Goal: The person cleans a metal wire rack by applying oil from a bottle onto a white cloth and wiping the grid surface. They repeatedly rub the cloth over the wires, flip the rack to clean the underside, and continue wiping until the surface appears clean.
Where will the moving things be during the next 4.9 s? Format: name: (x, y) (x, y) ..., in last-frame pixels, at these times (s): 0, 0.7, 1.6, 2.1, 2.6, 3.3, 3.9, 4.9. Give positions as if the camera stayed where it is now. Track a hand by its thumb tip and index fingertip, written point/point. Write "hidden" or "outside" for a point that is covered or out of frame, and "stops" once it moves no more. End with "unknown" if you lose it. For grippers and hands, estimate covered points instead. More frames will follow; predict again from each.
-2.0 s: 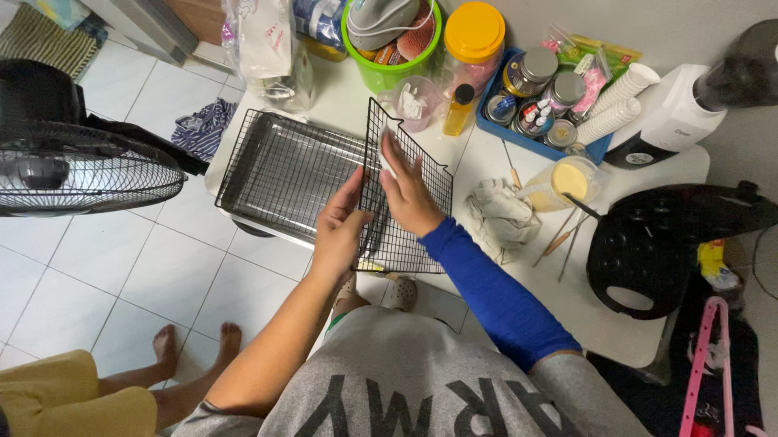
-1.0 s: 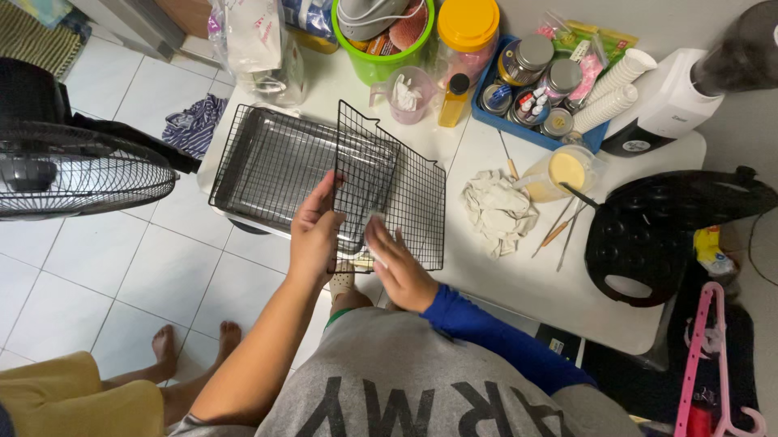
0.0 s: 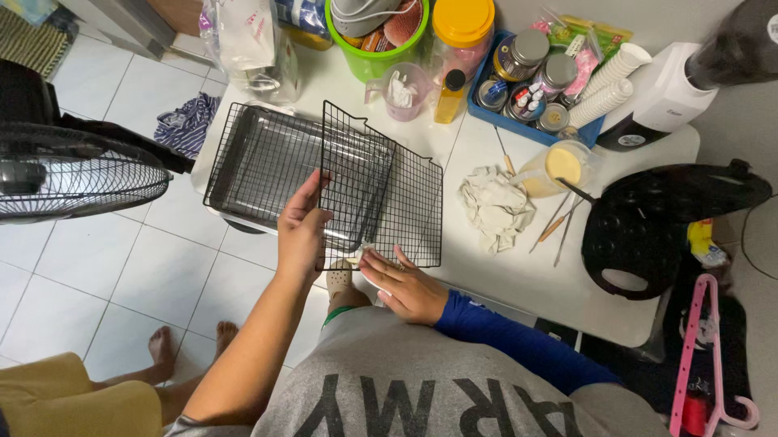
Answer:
black wire rack: (382, 194) (383, 193) (380, 194) (380, 193) (382, 191) (380, 189) (377, 188) (356, 191)
small folded white cloth: (367, 265) (379, 234) (375, 228) (413, 260) (390, 226) (391, 183) (385, 224) (440, 217)
left hand: (326, 217)/(320, 174) (329, 216)/(324, 173) (322, 214)/(316, 176) (320, 213)/(316, 173) (322, 215)/(320, 172) (325, 209)/(320, 168) (316, 206)/(313, 168) (277, 198)/(273, 166)
right hand: (381, 293)/(362, 263) (379, 244)/(375, 210) (376, 252)/(371, 217) (437, 256)/(410, 250) (393, 248)/(388, 216) (390, 200)/(392, 166) (394, 245)/(381, 216) (452, 221)/(445, 208)

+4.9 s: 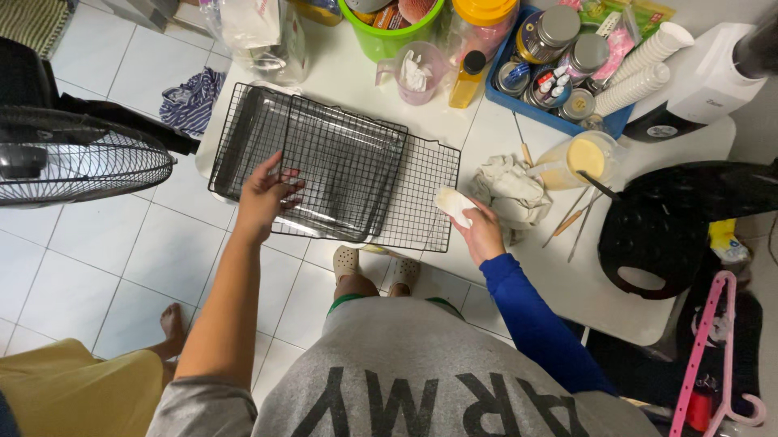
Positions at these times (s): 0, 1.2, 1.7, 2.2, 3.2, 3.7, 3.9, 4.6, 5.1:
black wire rack: (367, 177) (389, 191) stops
small folded white cloth: (455, 205) (443, 198) (426, 188) (424, 191) (543, 175) (550, 228) (529, 228) (451, 203) (448, 207)
small bottle of yellow oil: (467, 83) (467, 83) (467, 83) (467, 83) (467, 83) (472, 86) (481, 90) (397, 192) (398, 228)
black bottle cap: (474, 62) (474, 62) (474, 62) (474, 62) (474, 62) (479, 71) (492, 82) (400, 170) (414, 242)
left hand: (286, 185)/(281, 151) (301, 174)/(291, 163) (416, 201)/(419, 188) (407, 189)/(408, 177) (475, 130)/(458, 109) (473, 100)/(471, 67) (485, 105)/(481, 72) (406, 203)/(397, 164) (429, 257)/(414, 207)
right hand: (467, 210)/(460, 196) (462, 200)/(445, 187) (445, 200)/(441, 183) (443, 204)/(439, 190) (539, 173)/(545, 161) (550, 234)/(546, 222) (531, 232)/(539, 221) (464, 191)/(470, 182) (378, 247)/(431, 228)

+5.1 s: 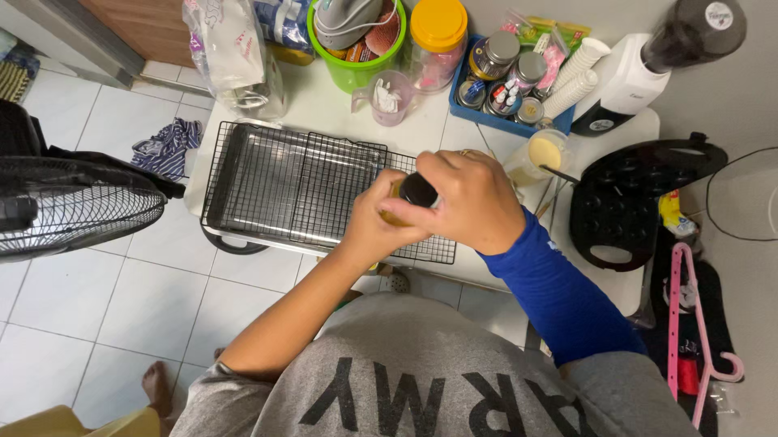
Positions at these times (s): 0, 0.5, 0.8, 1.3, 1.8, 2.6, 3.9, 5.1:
small folded white cloth: (438, 197) (435, 198) (435, 198) (435, 198) (435, 198) (441, 188) (401, 189) (413, 202)
small bottle of yellow oil: (399, 202) (422, 257) (439, 247) (432, 236) (382, 217) (355, 207) (391, 233) (389, 248)
black bottle cap: (419, 189) (450, 263) (469, 251) (498, 219) (474, 240) hidden hidden hidden
left hand: (428, 228)/(410, 185) (436, 287)/(443, 246) (452, 281)/(456, 235) (449, 260)/(447, 229) (405, 237)/(396, 210) (381, 222)/(366, 196) (417, 241)/(399, 216) (417, 249)/(404, 229)
right hand: (387, 207)/(431, 183) (447, 291)/(430, 250) (453, 282)/(458, 212) (495, 240)/(505, 209) (470, 250)/(480, 233) (434, 194)/(447, 194) (434, 210)/(417, 181) (441, 217)/(420, 191)

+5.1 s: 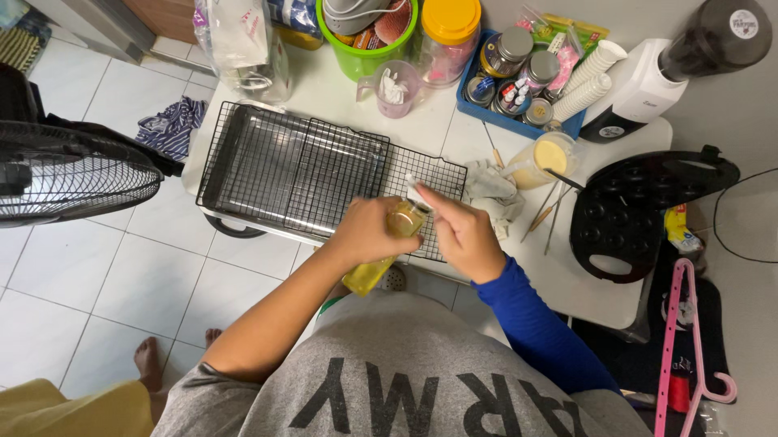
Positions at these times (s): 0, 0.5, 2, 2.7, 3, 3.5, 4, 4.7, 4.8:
small folded white cloth: (416, 194) (411, 196) (406, 186) (402, 171) (439, 176) (421, 210) (423, 212) (416, 224) (416, 224)
small bottle of yellow oil: (387, 243) (388, 248) (404, 217) (407, 204) (411, 194) (352, 231) (342, 222) stops
left hand: (415, 245)/(403, 224) (416, 248)/(400, 224) (422, 231)/(395, 209) (429, 214)/(401, 185) (427, 211)/(404, 183) (374, 242)/(352, 211) (365, 231)/(340, 204) (367, 236)/(343, 210) (370, 234)/(346, 209)
right hand: (442, 214)/(422, 185) (444, 219)/(419, 188) (435, 218)/(418, 184) (433, 205)/(419, 171) (462, 189)/(448, 165) (433, 214)/(424, 206) (434, 217)/(428, 207) (476, 249)/(488, 239) (461, 255)/(482, 241)

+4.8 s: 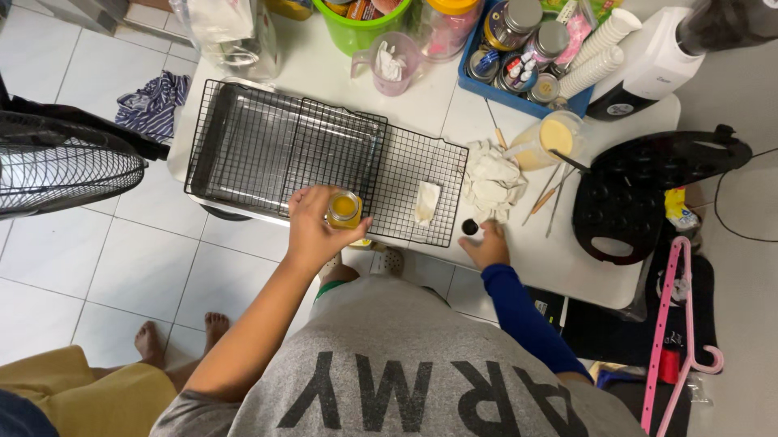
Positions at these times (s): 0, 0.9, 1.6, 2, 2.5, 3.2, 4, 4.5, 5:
black wire rack: (377, 172) (377, 172) (377, 172) (377, 172) (377, 172) (377, 172) (366, 186) (367, 189) (372, 189)
small folded white cloth: (427, 203) (427, 203) (427, 203) (427, 203) (427, 203) (427, 203) (427, 203) (420, 215) (433, 178)
small bottle of yellow oil: (343, 211) (281, 198) (365, 203) (384, 172) (404, 155) (425, 83) (432, 80) stops
black bottle cap: (469, 227) (442, 213) (340, 217) (379, 172) (409, 153) (439, 68) (439, 61) stops
left hand: (369, 223)/(343, 197) (313, 203)/(281, 180) (373, 228)/(375, 183) (396, 197)/(391, 151) (417, 178)/(412, 135) (383, 122)/(344, 66) (283, 183)/(286, 195) (287, 191)/(302, 201) (296, 185)/(312, 184)
right hand: (461, 240)/(482, 227) (439, 218)/(446, 198) (392, 218)/(360, 197) (382, 178)/(413, 154) (405, 165)/(430, 142) (427, 85)/(448, 56) (432, 214)/(437, 215) (432, 227)/(435, 225) (439, 203)/(444, 199)

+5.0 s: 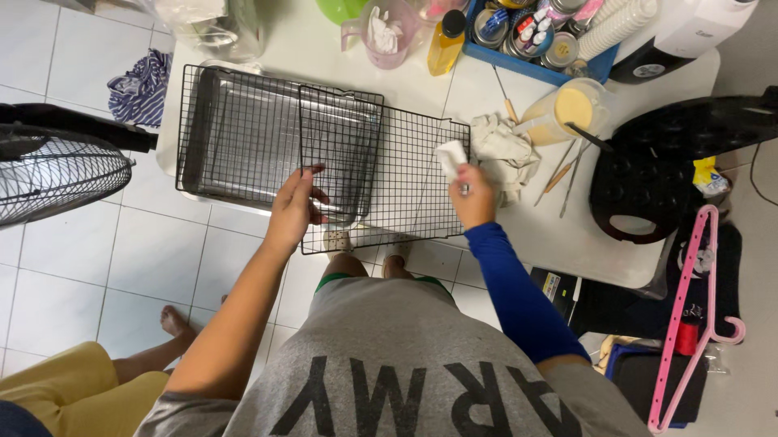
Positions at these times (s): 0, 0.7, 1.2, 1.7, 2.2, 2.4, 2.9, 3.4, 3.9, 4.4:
small folded white cloth: (452, 159) (439, 168) (432, 175) (427, 170) (427, 140) (427, 127) (429, 152) (428, 215) (439, 180) (448, 129)
right hand: (456, 182)/(461, 178) (438, 180)/(439, 170) (426, 195)/(442, 165) (416, 207)/(420, 177) (411, 172)/(421, 139) (410, 164)/(419, 131) (412, 183)/(424, 151) (421, 255)/(423, 220) (428, 220)/(434, 184) (429, 163)/(441, 134)

